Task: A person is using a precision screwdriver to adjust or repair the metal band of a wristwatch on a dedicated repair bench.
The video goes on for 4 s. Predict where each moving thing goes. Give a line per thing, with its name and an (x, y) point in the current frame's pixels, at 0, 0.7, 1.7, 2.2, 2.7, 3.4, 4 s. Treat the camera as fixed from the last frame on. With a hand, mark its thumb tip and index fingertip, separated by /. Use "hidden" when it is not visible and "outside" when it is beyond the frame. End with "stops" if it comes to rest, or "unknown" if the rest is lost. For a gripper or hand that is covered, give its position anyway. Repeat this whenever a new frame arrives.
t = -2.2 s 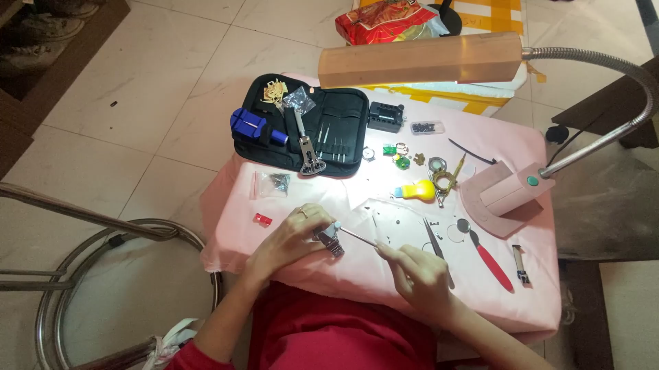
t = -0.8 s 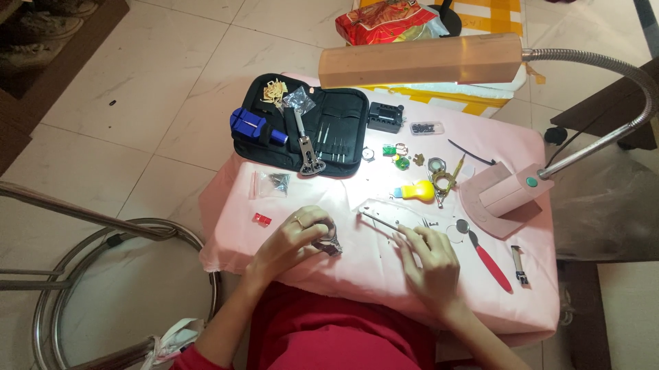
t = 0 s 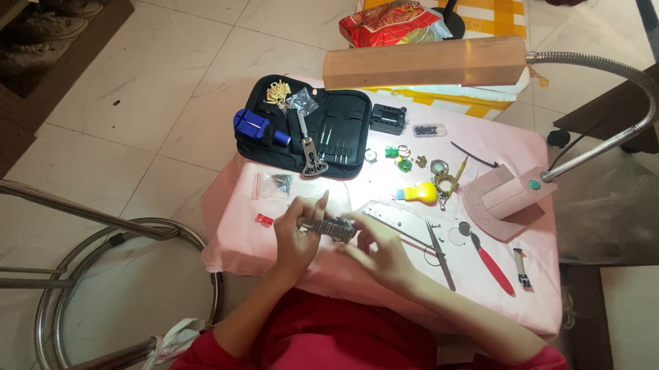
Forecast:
metal-band wristwatch with black dial: (332, 228) (342, 240) (356, 242) (359, 237) (364, 242) stops
left hand: (325, 202)/(313, 226) (329, 209)/(313, 214) (345, 219)/(353, 233) (344, 217)/(347, 235) (346, 224)/(354, 241) (349, 223)/(358, 242) (356, 229)/(352, 238)
right hand: (342, 245)/(341, 215) (350, 263)/(362, 231) (358, 251)/(359, 220) (370, 244)/(372, 210) (385, 230)/(378, 211) (385, 232)/(380, 212) (383, 229)/(386, 215)

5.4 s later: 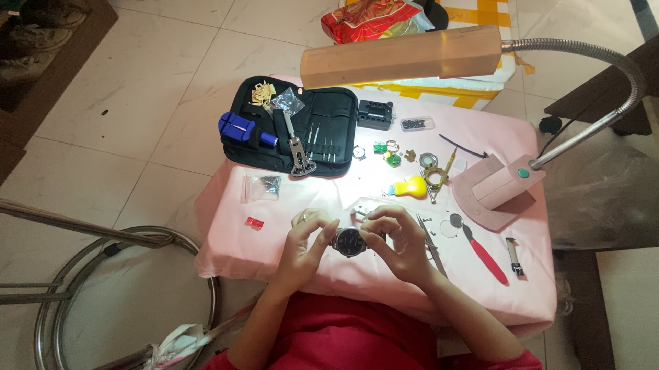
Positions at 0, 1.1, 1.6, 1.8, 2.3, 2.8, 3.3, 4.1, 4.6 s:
metal-band wristwatch with black dial: (350, 243) (353, 242) (353, 246) (354, 246) (355, 242) (357, 247) (359, 249) (351, 226) (338, 240)
left hand: (334, 223)/(335, 239) (341, 230)/(338, 237) (340, 227)/(347, 245) (339, 227)/(347, 245) (334, 226)/(347, 243) (336, 230)/(353, 245) (334, 231)/(353, 247) (337, 247)/(339, 211) (319, 237)/(326, 229)
right hand: (365, 234)/(369, 214) (359, 238)/(359, 216) (362, 238)/(356, 221) (364, 238)/(358, 219) (374, 231)/(365, 213) (375, 236)/(372, 225) (374, 233)/(370, 223) (352, 237)/(354, 212) (352, 230)/(343, 235)

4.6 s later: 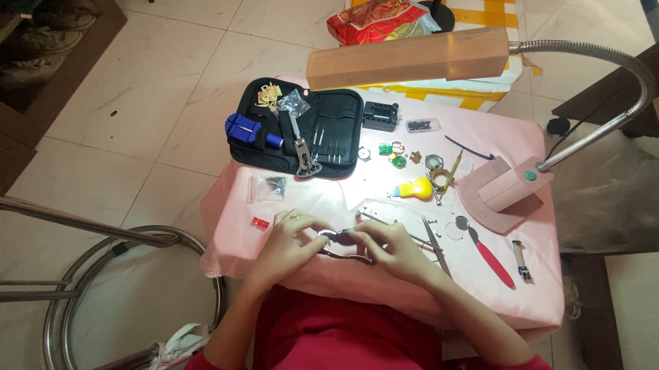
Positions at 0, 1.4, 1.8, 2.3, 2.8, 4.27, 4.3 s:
left hand: (323, 239)/(331, 230) (361, 273)/(322, 221) (361, 273)/(329, 230) (338, 264)/(336, 232) (336, 244)/(329, 214) (359, 255)/(339, 234) (360, 255)/(340, 235)
right hand: (356, 232)/(347, 237) (352, 242)/(355, 236) (349, 246)/(353, 236) (344, 246)/(350, 219) (346, 248)/(345, 225) (358, 239)/(358, 225) (360, 240)/(360, 227)

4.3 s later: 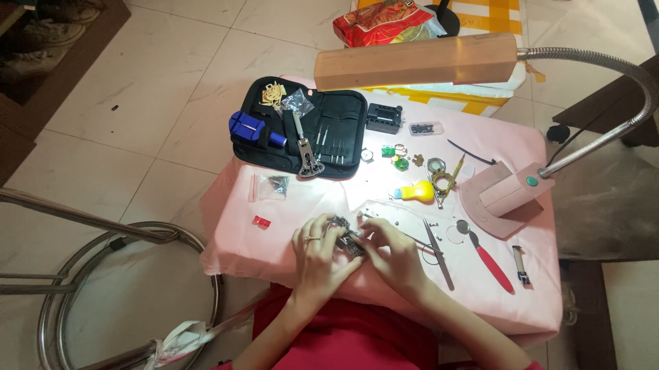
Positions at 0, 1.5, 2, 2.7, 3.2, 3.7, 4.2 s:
small watchmaker's hammer: (421, 244) (394, 243) (386, 251) (385, 250) (388, 251) (391, 252) (396, 257)
right hand: (362, 240)/(362, 228) (414, 260)/(411, 258) (405, 264)/(403, 258) (405, 264)/(402, 259) (411, 264)/(404, 261) stops

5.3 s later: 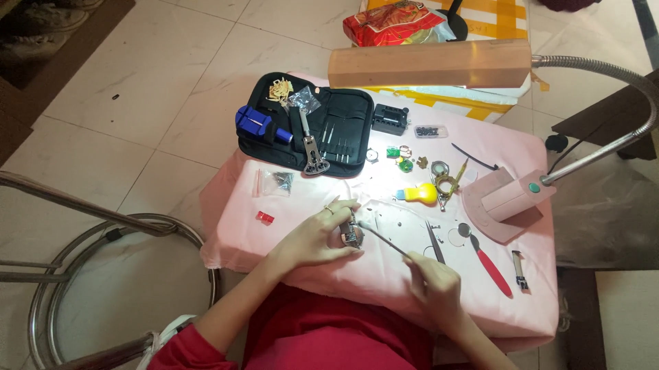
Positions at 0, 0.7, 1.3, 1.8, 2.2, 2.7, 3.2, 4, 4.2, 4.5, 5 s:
metal-band wristwatch with black dial: (351, 232) (349, 228) (349, 229) (349, 227) (349, 228) (351, 228) (356, 234) (358, 240) (347, 238) (346, 236) (368, 249)
small watchmaker's hammer: (390, 244) (395, 245) (396, 249) (386, 243) (387, 240) (407, 235) (404, 231) (403, 229) (409, 232) (383, 217) (403, 212)
left hand: (360, 254)/(355, 225) (357, 251)/(360, 212) (357, 251)/(360, 210) (356, 250)/(358, 209) (357, 250)/(359, 211) (360, 254)/(347, 218) (345, 230)/(348, 221) (349, 236)/(365, 222) (344, 237)/(340, 225) (346, 239)/(347, 224) (356, 255)/(382, 223)
right hand: (412, 263)/(408, 256) (412, 262)/(411, 258) (418, 266)/(413, 264) (403, 263)/(401, 255) (407, 262)/(403, 253) (426, 259)/(420, 257) (423, 255)/(417, 253) (423, 256)/(418, 254) (420, 259)/(407, 275) (356, 255)/(368, 247) (379, 244)/(387, 247)

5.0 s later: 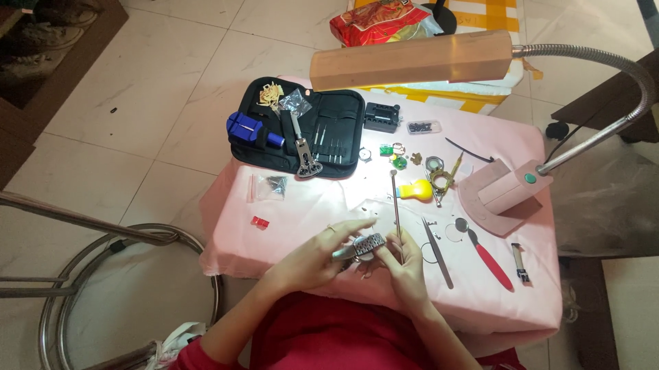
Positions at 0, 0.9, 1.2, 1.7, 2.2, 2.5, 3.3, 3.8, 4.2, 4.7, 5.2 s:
metal-band wristwatch with black dial: (362, 249) (356, 246) (358, 246) (351, 250) (342, 252) (344, 251) (345, 250) (347, 251) (346, 248) stops
small watchmaker's hammer: (396, 210) (383, 205) (386, 200) (372, 203) (390, 227) (391, 272) (390, 267) (383, 273) (403, 264) (383, 270) (383, 272)
left hand: (350, 256)/(373, 223) (357, 266)/(366, 231) (358, 263)/(368, 230) (352, 275)/(353, 245) (347, 273)/(342, 256) stops
right hand: (374, 244)/(382, 246) (364, 241)/(381, 247) (369, 240)/(388, 242) (359, 245)/(373, 250) (402, 254)/(407, 276) (418, 285)/(410, 283) (403, 287)/(403, 273) (397, 294)/(392, 278) (422, 286)/(411, 286) (405, 291)/(395, 286) (405, 294)/(395, 286)

